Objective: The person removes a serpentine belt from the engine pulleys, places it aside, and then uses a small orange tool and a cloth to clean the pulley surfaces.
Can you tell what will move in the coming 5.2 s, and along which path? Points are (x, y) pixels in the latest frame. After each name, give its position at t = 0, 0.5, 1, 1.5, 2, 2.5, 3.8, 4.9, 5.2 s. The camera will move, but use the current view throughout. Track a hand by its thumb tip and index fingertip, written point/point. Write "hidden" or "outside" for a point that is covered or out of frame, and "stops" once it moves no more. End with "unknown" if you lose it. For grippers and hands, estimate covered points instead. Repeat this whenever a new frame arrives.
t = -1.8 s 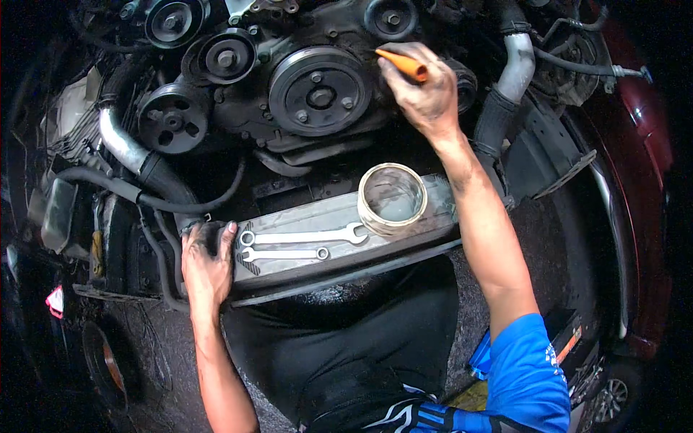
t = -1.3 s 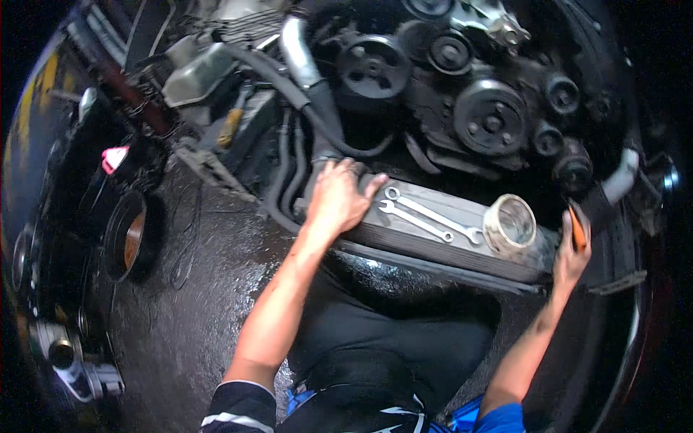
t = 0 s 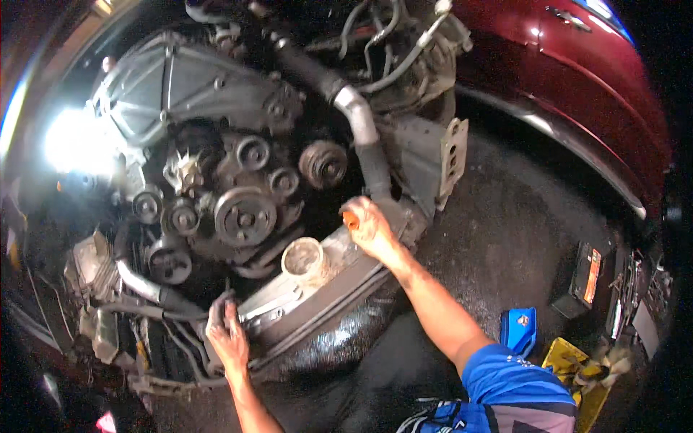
red and grey cloth: hidden hidden hidden hidden hidden hidden (255, 235) (269, 224) (264, 214)
left hand: (228, 303)/(228, 297) (244, 326)/(239, 317) (240, 322)/(237, 309) (223, 348)/(215, 311) unknown
right hand: (351, 220)/(345, 211) (355, 213)/(352, 203) (392, 244)/(379, 217) (422, 308)/(424, 282) (507, 290)/(508, 288) (415, 359)/(426, 351) (257, 216)/(266, 226) (254, 217)/(270, 212) (260, 205)/(277, 202)

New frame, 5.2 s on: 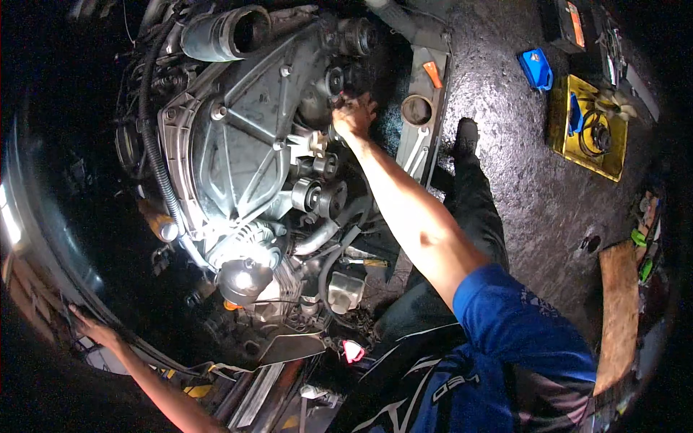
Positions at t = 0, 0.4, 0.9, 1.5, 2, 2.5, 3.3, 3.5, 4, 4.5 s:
red and grey cloth: (344, 106) (366, 106) (340, 111) (338, 115) (337, 121) (362, 113) (353, 90) (347, 99) (350, 89) (364, 105)
right hand: (336, 104)/(341, 90) (357, 111)/(358, 108) (341, 110)/(340, 104) (345, 138)/(337, 126) (344, 140)/(343, 124) (359, 129)/(358, 121) (337, 103)/(340, 100) (337, 103)/(341, 99) (352, 100)/(352, 92) (363, 103)/(363, 98)

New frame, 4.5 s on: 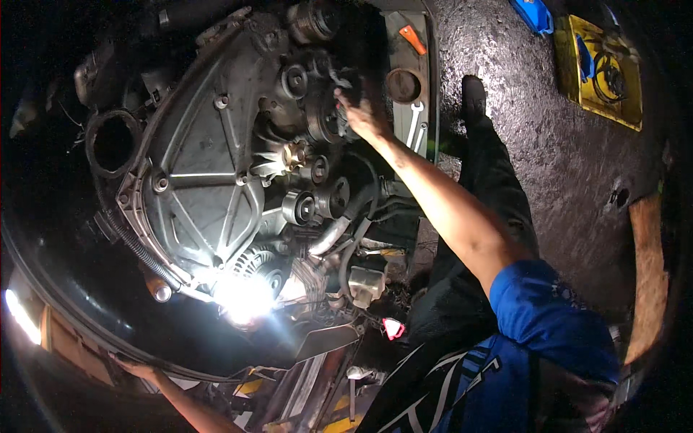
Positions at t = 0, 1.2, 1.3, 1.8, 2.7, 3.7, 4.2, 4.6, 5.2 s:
red and grey cloth: (343, 92) (383, 71) (382, 70) (373, 48) (302, 86) (302, 88) (307, 95) (314, 83) (383, 25)
left hand: (128, 346)/(106, 348) (173, 392)/(166, 390) (265, 379)/(253, 383) (412, 164)/(395, 162) (411, 156)/(392, 161) (411, 153)/(390, 159) (415, 149)/(391, 158) (413, 150)/(390, 158) (410, 156)/(391, 160)
right hand: (341, 90)/(341, 84) (377, 64)/(377, 54) (376, 55)/(376, 48) (365, 41)/(349, 35) (314, 80)/(303, 97) (317, 80)/(302, 94) (320, 81)/(302, 97) (325, 73)/(307, 81) (380, 13)/(356, 9)

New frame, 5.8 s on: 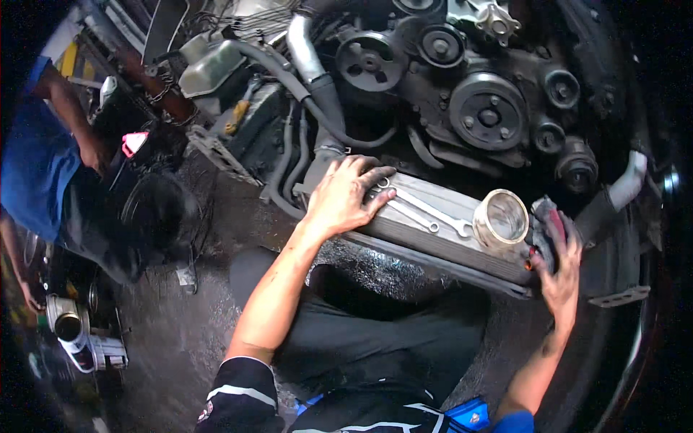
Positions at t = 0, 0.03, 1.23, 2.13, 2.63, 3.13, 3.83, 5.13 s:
orange-handled scraper: (528, 263) (528, 263) (528, 263) (574, 153) (545, 111) (551, 123) (552, 119) (547, 121)
red and grey cloth: (547, 229) (547, 228) (367, 188) (402, 166) stops
left hand: (391, 195)/(389, 170) (391, 196)/(389, 171) (381, 180)/(356, 136) (404, 177)/(398, 135) stops
right hand: (543, 248)/(553, 220) (535, 253)/(545, 224) (444, 259)/(465, 225) (580, 154)/(586, 147) (535, 110)/(548, 102) (538, 117)/(546, 110) stops

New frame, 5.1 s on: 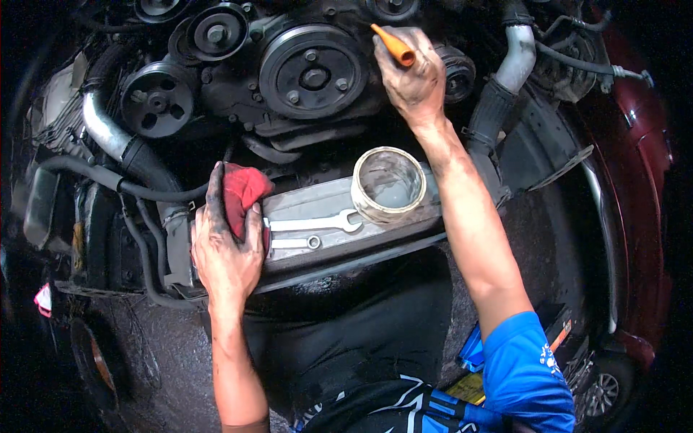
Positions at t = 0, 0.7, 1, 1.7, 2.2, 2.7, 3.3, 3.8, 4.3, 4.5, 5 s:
orange-handled scraper: (391, 44) (386, 47) (387, 46) (397, 44) (385, 48) (384, 50) (389, 54) (386, 54) (386, 49) (396, 40) (411, 44)

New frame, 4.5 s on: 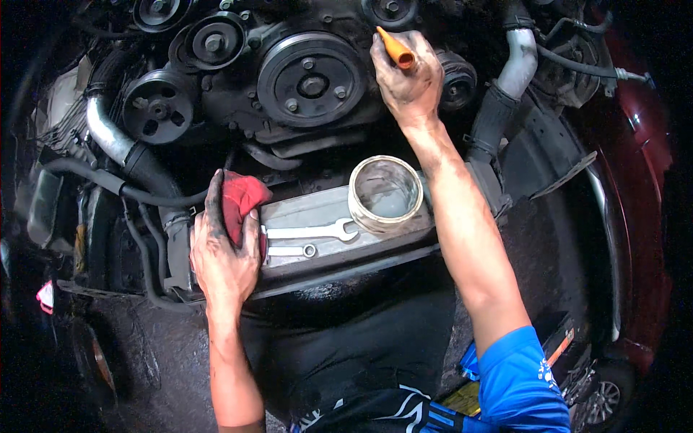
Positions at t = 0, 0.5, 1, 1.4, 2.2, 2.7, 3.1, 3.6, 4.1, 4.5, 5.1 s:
orange-handled scraper: (394, 47) (409, 51) (417, 49) (465, 111) (251, 260) (277, 245) (427, 119) (382, 84) (381, 104) (373, 114) (369, 115)
red and grey cloth: (243, 200) (243, 201) (241, 201) (238, 203) (217, 215) (239, 238) (238, 226) (235, 230) (236, 230) (235, 230) (229, 228)
left hand: (251, 213)/(217, 172) (250, 213)/(217, 173) (246, 212)/(220, 177) (247, 210)/(217, 175) (217, 242)/(199, 200) (238, 228)/(230, 215) (234, 218)/(224, 202) (230, 217)/(223, 201) (230, 219)/(221, 199) (228, 218)/(215, 198) (223, 215)/(212, 198)
right hand: (371, 48)/(380, 41) (385, 46)/(389, 40) (390, 46)/(396, 43) (446, 99)/(439, 99) (244, 267)/(234, 232) (286, 246)/(285, 226) (428, 128)/(434, 112) (383, 95)/(390, 78) (381, 116)/(381, 92) (370, 123)/(372, 102) (374, 126)/(369, 113)

